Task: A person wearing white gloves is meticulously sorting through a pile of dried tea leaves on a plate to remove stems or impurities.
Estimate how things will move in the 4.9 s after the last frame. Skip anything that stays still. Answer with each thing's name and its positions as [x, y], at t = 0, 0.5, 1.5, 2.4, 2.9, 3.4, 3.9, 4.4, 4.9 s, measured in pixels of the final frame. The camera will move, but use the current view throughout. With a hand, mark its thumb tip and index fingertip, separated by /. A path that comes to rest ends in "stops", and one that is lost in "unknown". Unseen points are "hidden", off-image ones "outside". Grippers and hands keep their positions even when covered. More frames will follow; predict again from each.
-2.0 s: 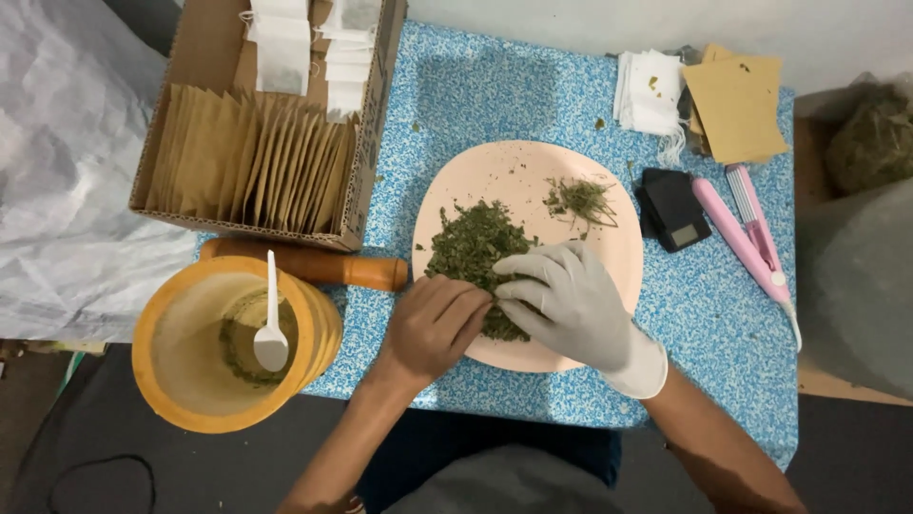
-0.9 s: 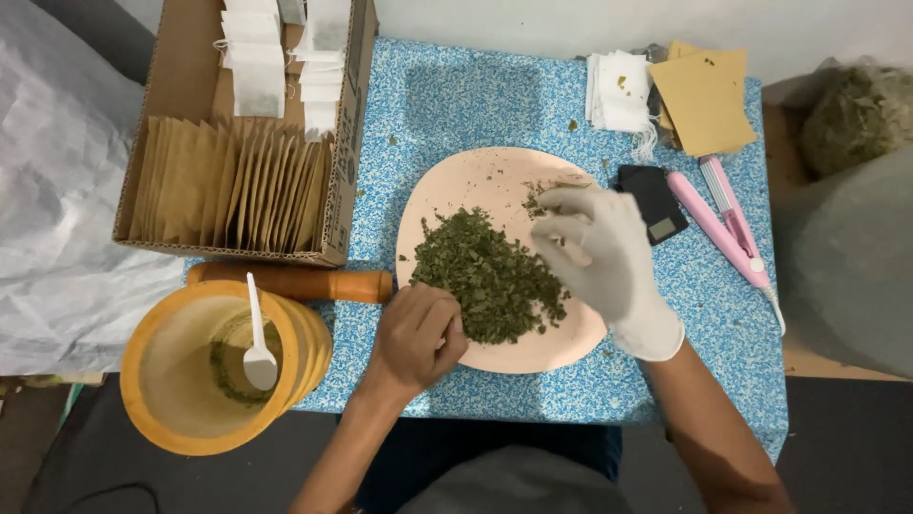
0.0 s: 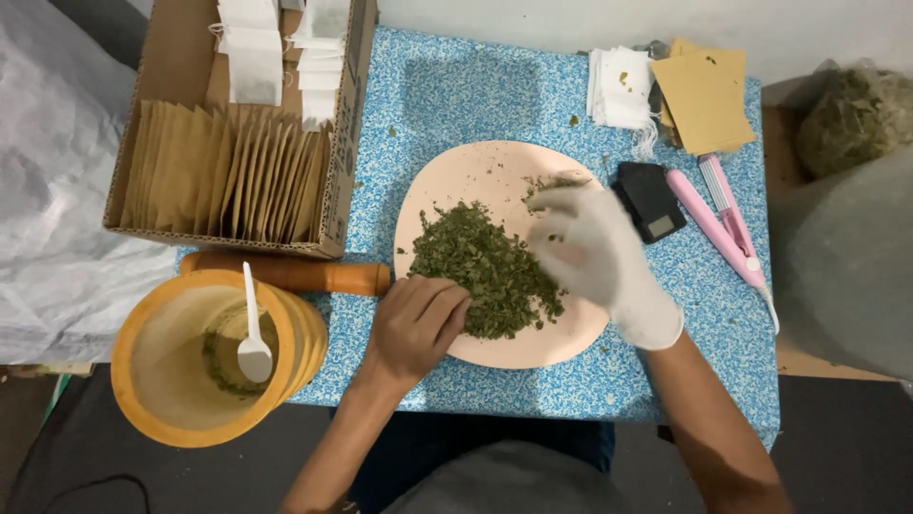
left hand: [473, 300]/[470, 298] [471, 299]/[470, 298] [473, 302]/[470, 302] [465, 301]/[466, 292] [484, 315]/[474, 301] [474, 299]/[475, 303] [469, 299]/[479, 303] [465, 298]/[476, 292] [473, 307]/[466, 301]
right hand: [528, 239]/[523, 240] [481, 301]/[486, 292] [475, 296]/[481, 292] [561, 196]/[568, 195] [514, 265]/[512, 268] [539, 271]/[540, 267] [531, 280]/[532, 273] [482, 300]/[483, 294] [473, 301]/[482, 300]

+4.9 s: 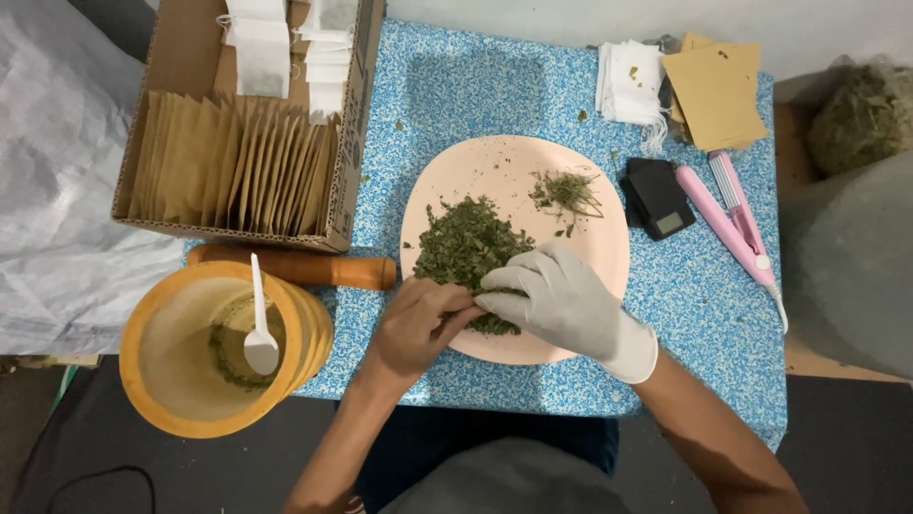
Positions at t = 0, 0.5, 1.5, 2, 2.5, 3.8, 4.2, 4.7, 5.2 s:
left hand: [480, 301]/[474, 294] [472, 294]/[464, 276] [474, 290]/[469, 281] stops
right hand: [481, 294]/[489, 293] [518, 248]/[529, 252] [501, 256]/[501, 242] [506, 253]/[505, 246] [486, 287]/[489, 285] [488, 284]/[494, 282] [588, 185]/[596, 186] [548, 237]/[547, 242] [537, 259]/[550, 254]

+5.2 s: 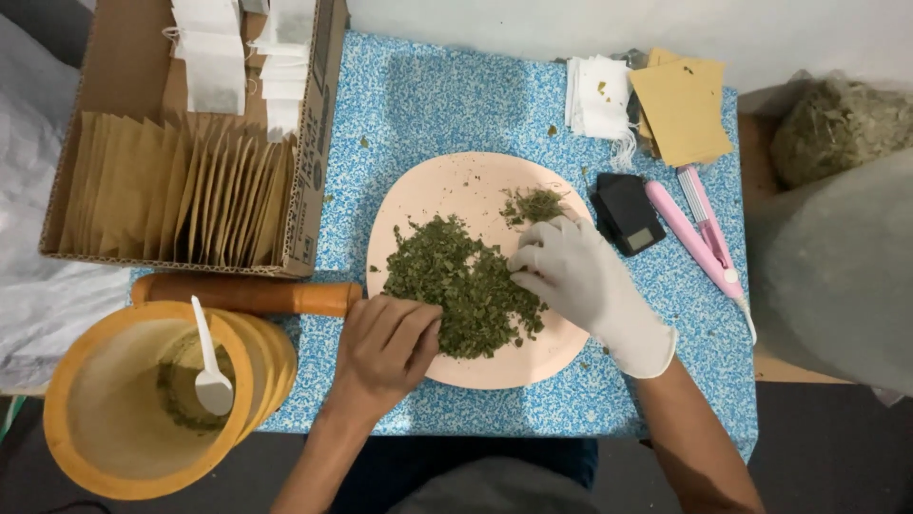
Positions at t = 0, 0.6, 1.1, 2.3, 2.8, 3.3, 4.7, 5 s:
left hand: [440, 318]/[442, 312] [483, 294]/[487, 284] [482, 289]/[480, 289] [472, 293]/[465, 296] [457, 284]/[440, 297] [455, 279]/[442, 282] [469, 292]/[466, 291] [468, 292]/[463, 294]
right hand: [509, 276]/[522, 271] [504, 277]/[518, 274] [494, 289]/[503, 281] [533, 235]/[533, 234] [553, 199]/[560, 195] [491, 253]/[495, 252] [477, 288]/[484, 278] [475, 288]/[481, 282]

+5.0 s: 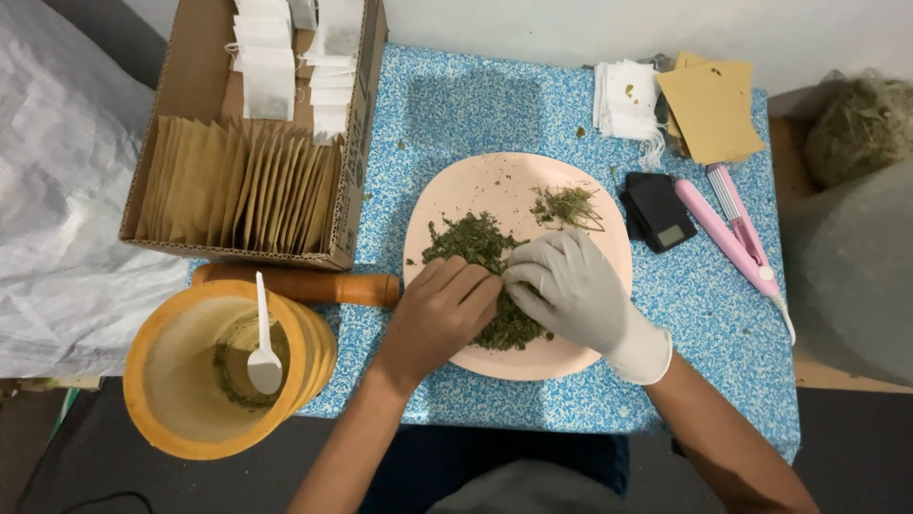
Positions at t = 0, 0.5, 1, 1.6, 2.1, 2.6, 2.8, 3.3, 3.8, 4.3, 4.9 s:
left hand: [501, 285]/[497, 287] [497, 287]/[494, 293] [509, 293]/[497, 297] [509, 293]/[500, 297] [495, 287]/[510, 278] [496, 288]/[510, 281] [508, 298]/[517, 292] [517, 305]/[509, 304] [513, 302]/[504, 306] stops
right hand: [506, 284]/[513, 278] [509, 286]/[514, 279] [565, 271]/[557, 263] [541, 293]/[535, 284] [543, 285]/[536, 279] [537, 295]/[540, 288] [540, 293]/[542, 288] [524, 306]/[525, 298] [521, 304]/[520, 294] [558, 240]/[564, 229] [574, 225]/[558, 219]

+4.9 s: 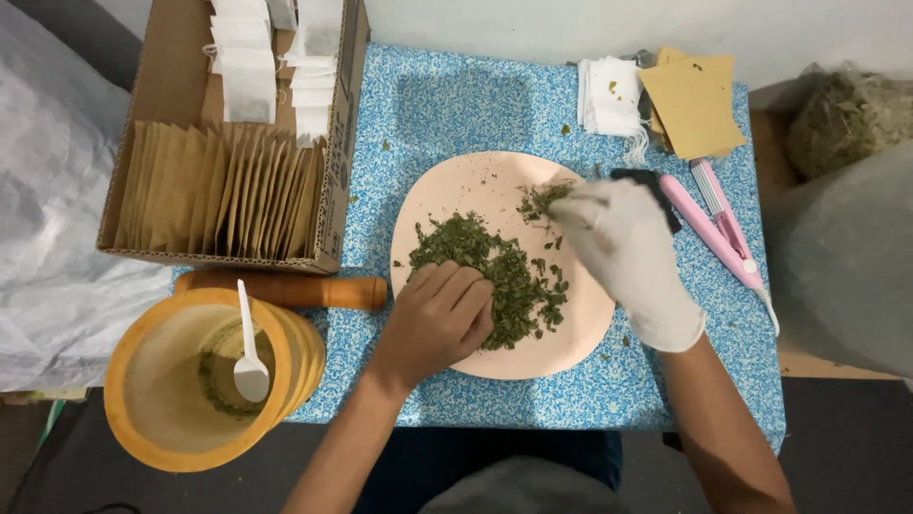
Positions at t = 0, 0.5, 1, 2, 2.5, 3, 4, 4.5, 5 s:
right hand: [561, 220]/[545, 214] [530, 280]/[534, 269] [524, 286]/[530, 275] [527, 275]/[525, 268] [580, 192]/[581, 192] [583, 206]/[581, 209] [529, 327]/[560, 331] [545, 320]/[556, 323] [524, 328]/[560, 328]

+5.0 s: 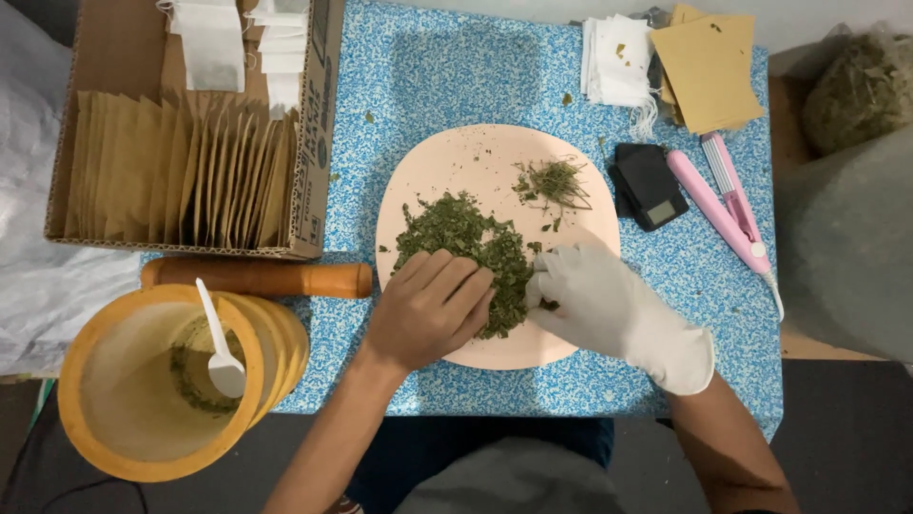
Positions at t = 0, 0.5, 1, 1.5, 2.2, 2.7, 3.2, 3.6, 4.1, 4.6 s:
left hand: [499, 290]/[487, 286] [498, 294]/[490, 283] [509, 308]/[505, 307] [511, 301]/[501, 303] [500, 287]/[490, 288] [495, 284]/[488, 286] [496, 284]/[489, 282] [509, 299]/[495, 281] [502, 292]/[485, 281] [502, 293]/[485, 281]
right hand: [520, 316]/[557, 315] [548, 304]/[574, 315] [522, 303]/[545, 297] [514, 290]/[523, 286] [500, 288]/[508, 281] [498, 284]/[504, 277] [515, 257]/[522, 261] [578, 174]/[589, 168] [532, 271]/[534, 271] [522, 311]/[552, 300]

